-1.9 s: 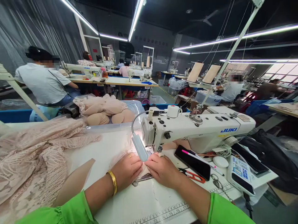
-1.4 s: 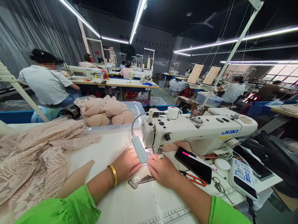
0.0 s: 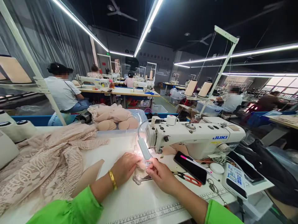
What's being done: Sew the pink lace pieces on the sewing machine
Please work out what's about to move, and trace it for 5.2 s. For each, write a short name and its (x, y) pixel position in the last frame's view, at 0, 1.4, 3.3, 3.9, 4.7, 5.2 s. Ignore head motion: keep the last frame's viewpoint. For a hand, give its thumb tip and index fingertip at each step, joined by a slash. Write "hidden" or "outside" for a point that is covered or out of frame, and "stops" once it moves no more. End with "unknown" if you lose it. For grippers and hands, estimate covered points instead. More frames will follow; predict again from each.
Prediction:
pink lace-covered bra cup: (141, 164) (131, 200) (151, 189) (158, 186) (154, 182) (151, 180)
left hand: (135, 162)/(142, 163) (124, 189)/(124, 178) (137, 190)/(138, 190) (151, 190)/(153, 190) (142, 183)/(144, 184) (136, 180)/(140, 181)
right hand: (148, 167)/(146, 163) (144, 203)/(149, 173) (155, 166)/(150, 170) (156, 166)/(154, 168) (157, 165)/(154, 169) (159, 168)/(158, 174)

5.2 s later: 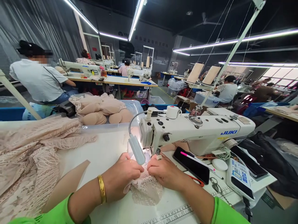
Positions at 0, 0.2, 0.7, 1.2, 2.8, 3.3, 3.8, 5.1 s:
pink lace-covered bra cup: (146, 185) (146, 182) (143, 173) (141, 173) (142, 169) (141, 169) (139, 166) (140, 166)
right hand: (155, 170)/(154, 178) (155, 168)/(155, 175) (156, 161)/(151, 160) (157, 164)/(148, 161) (152, 162)/(150, 165) (150, 163)/(146, 165) (149, 164)/(146, 162) (152, 160)/(151, 159)

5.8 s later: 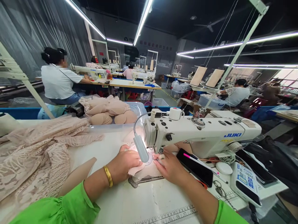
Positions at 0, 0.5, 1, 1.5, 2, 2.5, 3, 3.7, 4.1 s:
pink lace-covered bra cup: (143, 164) (143, 165) (140, 159) (140, 157) (140, 156) (132, 157) (125, 158) stops
right hand: (155, 161)/(155, 161) (155, 164)/(152, 166) (156, 174)/(155, 180) (157, 168)/(155, 172) (154, 161)/(150, 163) (154, 162)/(152, 164) (153, 161)/(150, 161) (153, 162)/(152, 164) (154, 163)/(150, 166)

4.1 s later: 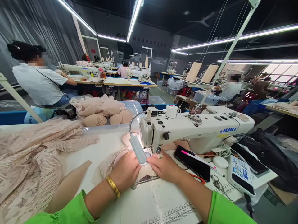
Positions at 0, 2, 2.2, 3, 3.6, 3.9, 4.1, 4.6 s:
sheer pink lace piece: hidden hidden hidden hidden (130, 182) (136, 192) (136, 192) outside
small black thread snips: hidden hidden hidden (168, 193) (134, 219) (172, 188) (175, 179) (175, 179)
right hand: (153, 163)/(148, 166) (181, 186)/(177, 181) (184, 170)/(181, 171) (170, 190)/(169, 195) (139, 214)/(143, 219) (169, 185)/(170, 184) (156, 200)/(153, 186) (152, 203)/(150, 196)

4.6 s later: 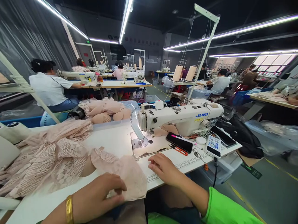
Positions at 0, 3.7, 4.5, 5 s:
sheer pink lace piece: (130, 177) (136, 169) (136, 169) (145, 165)
beige foam bra cup: hidden (123, 131) (122, 133) (117, 135)
left hand: (123, 187)/(124, 188) (123, 133)/(122, 129) (121, 131)/(120, 130) unknown
right hand: (149, 166)/(148, 163) (139, 148)/(142, 151) (139, 149)/(142, 151) (145, 144)/(144, 150)

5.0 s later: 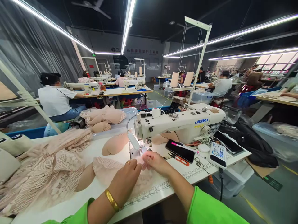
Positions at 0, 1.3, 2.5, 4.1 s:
sheer pink lace piece: (142, 177) (128, 157) (131, 154) (139, 190)
right hand: (142, 155)/(142, 160) (147, 159)/(144, 162) (150, 157)/(143, 158) (151, 168)/(143, 162)

